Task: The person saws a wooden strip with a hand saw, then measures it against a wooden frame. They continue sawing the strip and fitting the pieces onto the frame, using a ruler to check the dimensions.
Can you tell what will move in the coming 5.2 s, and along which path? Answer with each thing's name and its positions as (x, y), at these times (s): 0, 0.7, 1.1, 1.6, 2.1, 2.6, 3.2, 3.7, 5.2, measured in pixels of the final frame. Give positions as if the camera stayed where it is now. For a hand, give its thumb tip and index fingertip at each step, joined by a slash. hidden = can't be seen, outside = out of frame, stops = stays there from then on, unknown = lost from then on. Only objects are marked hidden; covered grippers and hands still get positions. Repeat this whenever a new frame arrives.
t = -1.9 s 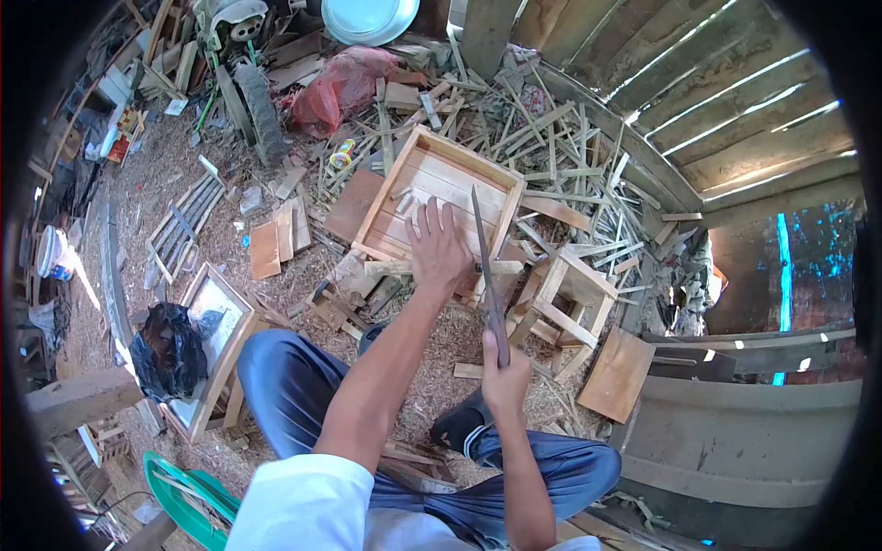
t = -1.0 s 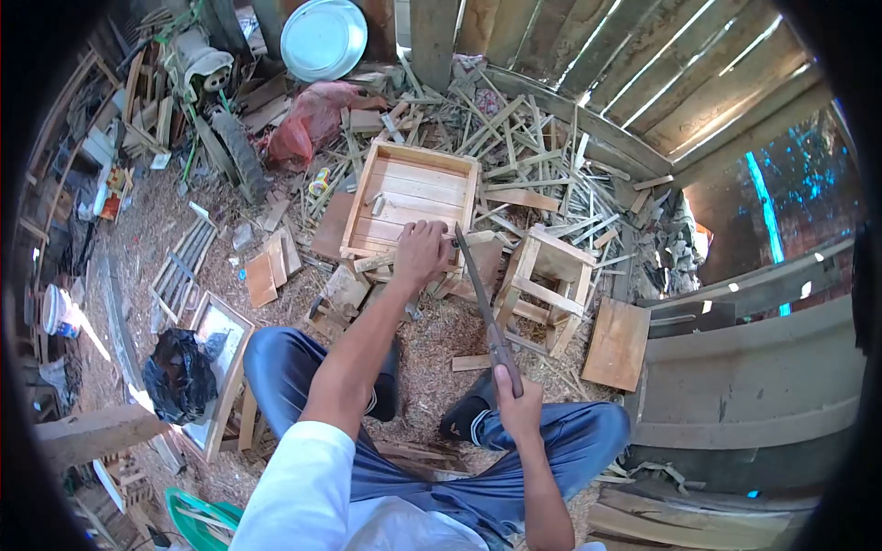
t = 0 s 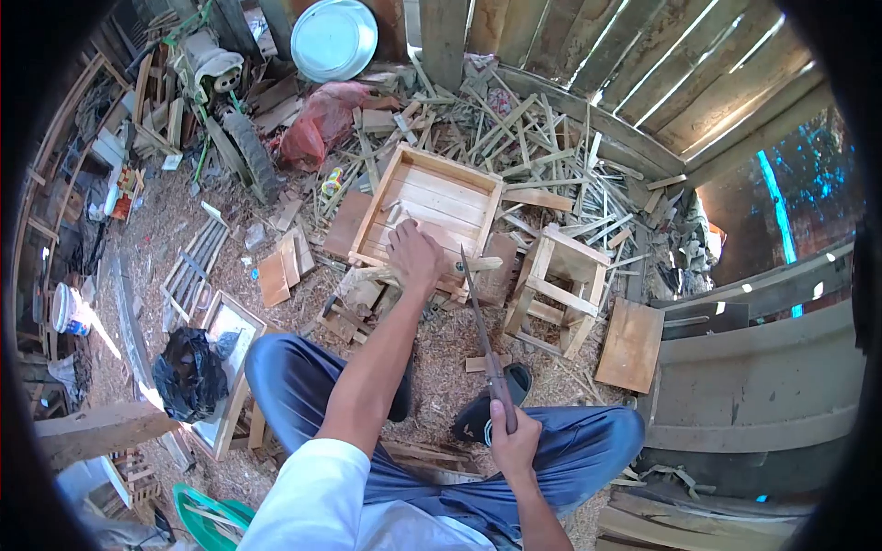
hand saw with narrow blade: (485, 342) (491, 327) (508, 321) (486, 264) (480, 290) (472, 256) (480, 285) (484, 307) (475, 257)
left hand: (424, 229)/(413, 220) (440, 224)/(424, 210) (440, 224)/(427, 216) (440, 222)/(429, 225) stops
right hand: (496, 399)/(500, 421) (497, 383)/(499, 405) (522, 389)/(524, 405) (495, 311)/(493, 330) (486, 333)/(486, 354) (481, 302)/(480, 323) (485, 339)/(485, 349) (488, 354)/(487, 368) (480, 303)/(482, 322)

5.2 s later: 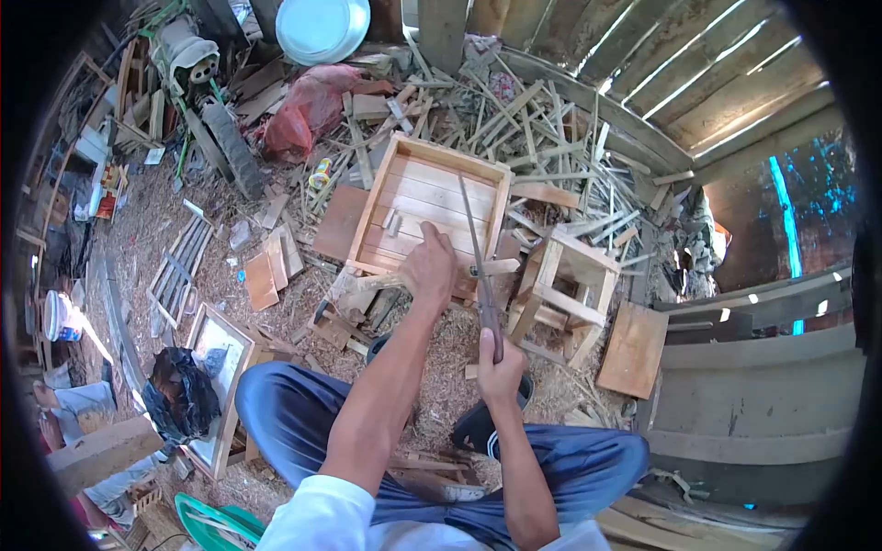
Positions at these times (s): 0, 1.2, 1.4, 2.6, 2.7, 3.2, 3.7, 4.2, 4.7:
hand saw with narrow blade: (482, 275) (498, 335) (503, 342) (527, 321) (515, 308) (494, 266) (503, 332) (523, 330) (505, 315)
left hand: (442, 230)/(430, 232) (449, 222)/(441, 223) (449, 223)/(440, 223) (477, 266)/(469, 251) (474, 267)/(465, 253) (472, 269)/(469, 255) (471, 267)/(467, 250) (479, 263)/(468, 253) (482, 265)/(470, 259)
right hand: (487, 329)/(488, 347) (496, 398)/(497, 407) (501, 400)/(500, 410) (534, 388)/(526, 403) (529, 366)/(521, 384) (506, 321)/(501, 338) (510, 392)/(507, 412) (541, 399)/(534, 408) (515, 374)/(513, 389)

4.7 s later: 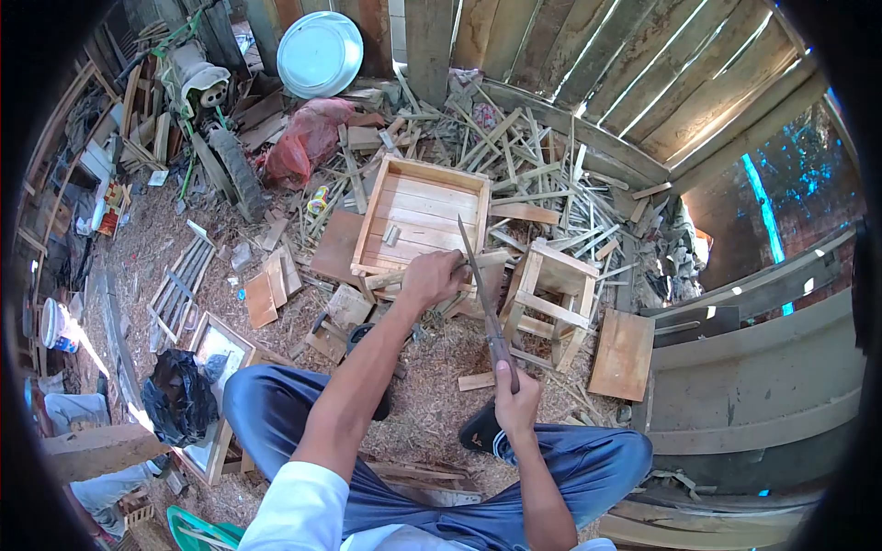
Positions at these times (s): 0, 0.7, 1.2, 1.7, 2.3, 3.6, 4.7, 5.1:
hand saw with narrow blade: (488, 309) (486, 297) (484, 287) (463, 318) (468, 307) (477, 335) (473, 322) (482, 346)
long pale wooden strip: (437, 269) (438, 280) (436, 273) (421, 295) (423, 286) stops
left hand: (466, 268)/(455, 264) (467, 271)/(459, 271) (470, 279)/(454, 260) (442, 320)/(439, 287) (445, 260)/(434, 276) (431, 239)/(428, 261) stops
right hand: (501, 362)/(500, 380) (496, 344)/(496, 364) (498, 335)/(497, 357) (466, 370)/(463, 389) (481, 357)/(480, 373) (485, 383)/(486, 402) (480, 379)/(481, 398) (491, 402)/(487, 425)

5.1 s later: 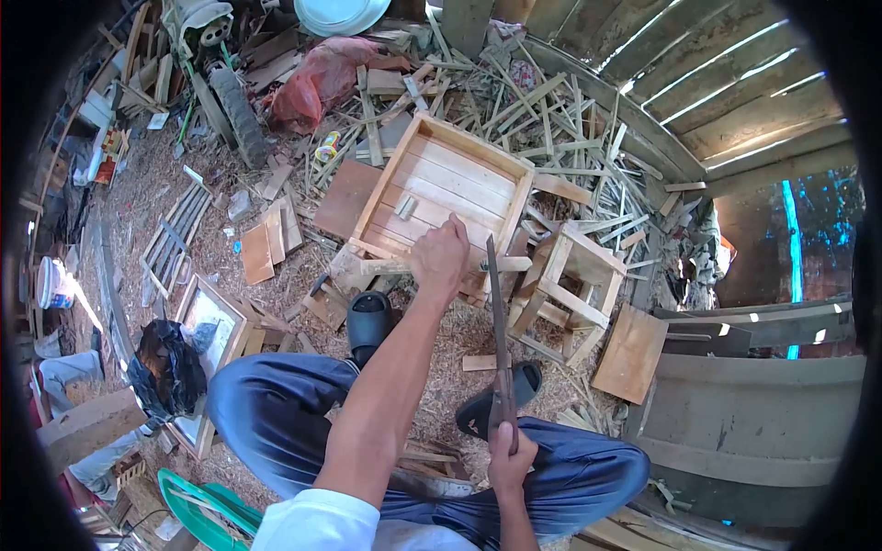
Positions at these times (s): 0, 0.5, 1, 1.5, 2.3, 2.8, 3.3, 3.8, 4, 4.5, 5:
hand saw with narrow blade: (500, 347) (520, 328) (519, 334) (528, 334) (538, 333) (513, 294) (521, 291) (507, 296) (509, 297) (513, 324) (505, 328)
long pale wooden strip: (445, 264) (460, 250) (462, 254) (465, 250) (456, 251) (457, 260) stops
left hand: (457, 212)/(449, 236) (470, 201)/(463, 226) (489, 230)/(478, 234) (487, 256)/(481, 249) (481, 251)/(479, 243) (484, 265)/(485, 251) (489, 259)/(482, 244) (492, 252)/(475, 244) stops
right hand: (503, 413)/(494, 433) (525, 394)/(521, 413) (524, 395)/(515, 411) (534, 396)/(527, 405) (551, 406)/(537, 426) (523, 358)/(510, 377) (525, 349)/(515, 365) (507, 356)/(508, 370) (509, 357)/(509, 371) (518, 385)/(513, 394) (505, 394)/(502, 403)

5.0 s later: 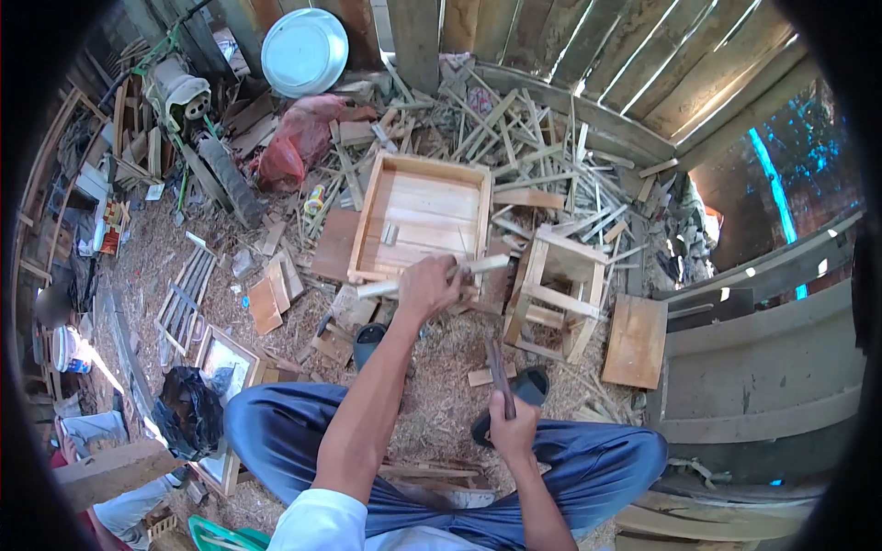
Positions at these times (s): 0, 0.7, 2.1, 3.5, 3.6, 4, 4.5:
hand saw with narrow blade: (485, 328) (484, 317) (480, 304) (484, 308) (491, 323) (491, 321) (473, 279)
right hand: (496, 388)/(497, 399) (496, 379)/(498, 390) (486, 356)/(492, 369) (498, 367)/(502, 383) (510, 382)/(508, 405) (505, 382)/(503, 395) (489, 328)/(494, 351)

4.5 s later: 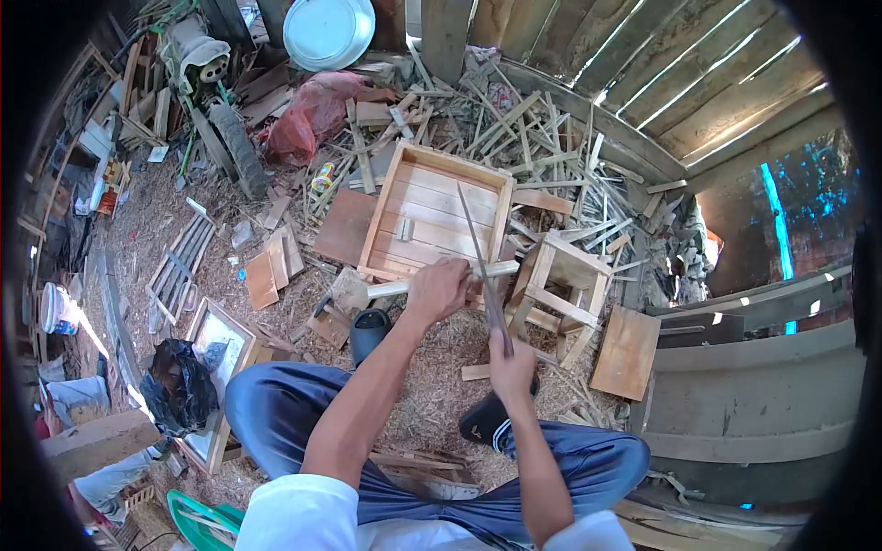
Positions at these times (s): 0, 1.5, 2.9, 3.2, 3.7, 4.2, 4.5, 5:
hand saw with narrow blade: (487, 278) (495, 308) (495, 300) (492, 273) (506, 339) (488, 271) (498, 301) (489, 262)
right hand: (498, 329)/(499, 351) (502, 368)/(502, 383) (503, 359)/(502, 374) (498, 331)/(498, 349) (517, 395)/(515, 412) (495, 323)/(494, 344) (508, 355)/(505, 370) (496, 310)/(495, 332)

